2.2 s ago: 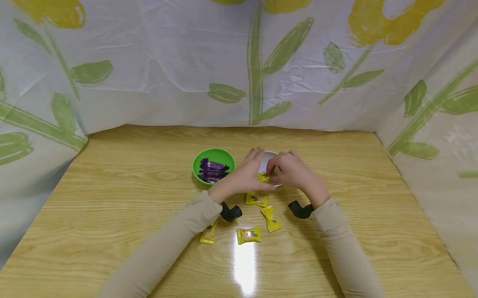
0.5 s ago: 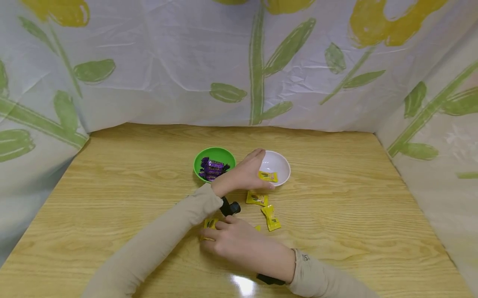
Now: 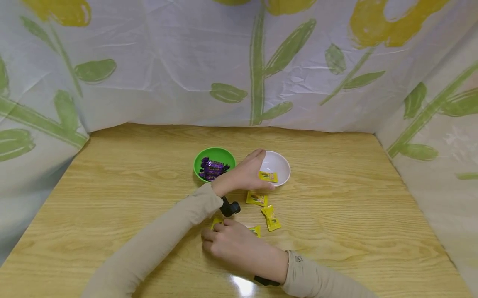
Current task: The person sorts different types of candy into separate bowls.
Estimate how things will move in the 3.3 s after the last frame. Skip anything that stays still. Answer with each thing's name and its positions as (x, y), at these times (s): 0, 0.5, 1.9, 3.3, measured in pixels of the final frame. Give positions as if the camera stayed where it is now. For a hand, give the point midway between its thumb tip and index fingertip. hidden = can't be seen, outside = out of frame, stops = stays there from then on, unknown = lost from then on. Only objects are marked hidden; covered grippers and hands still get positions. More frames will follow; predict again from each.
yellow wrapped candy: (214, 227) hidden (264, 173) (265, 173)
right hand: (208, 242) (213, 238) (259, 175) (264, 173)

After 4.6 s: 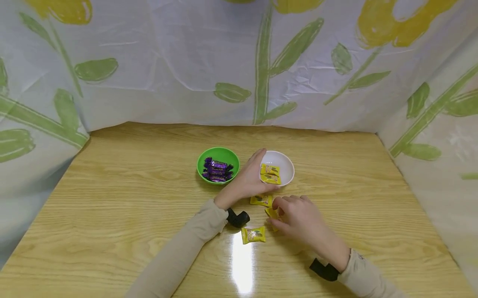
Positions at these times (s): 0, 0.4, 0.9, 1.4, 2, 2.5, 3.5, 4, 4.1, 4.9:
yellow wrapped candy: hidden (275, 219) (286, 206) (284, 172) (275, 171) (274, 172) (277, 175) stops
yellow wrapped candy: (261, 200) (261, 200) (261, 200) (261, 200) (261, 200) (261, 200) (261, 200) (259, 204) (259, 206) (268, 221)

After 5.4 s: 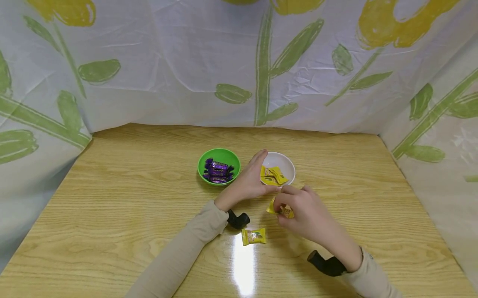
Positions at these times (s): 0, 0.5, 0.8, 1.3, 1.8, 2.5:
yellow wrapped candy: (280, 208) (270, 175) (271, 164) hidden hidden (268, 172)
right hand: (273, 213) (273, 178) (266, 164) (259, 170) (259, 169) (261, 165)

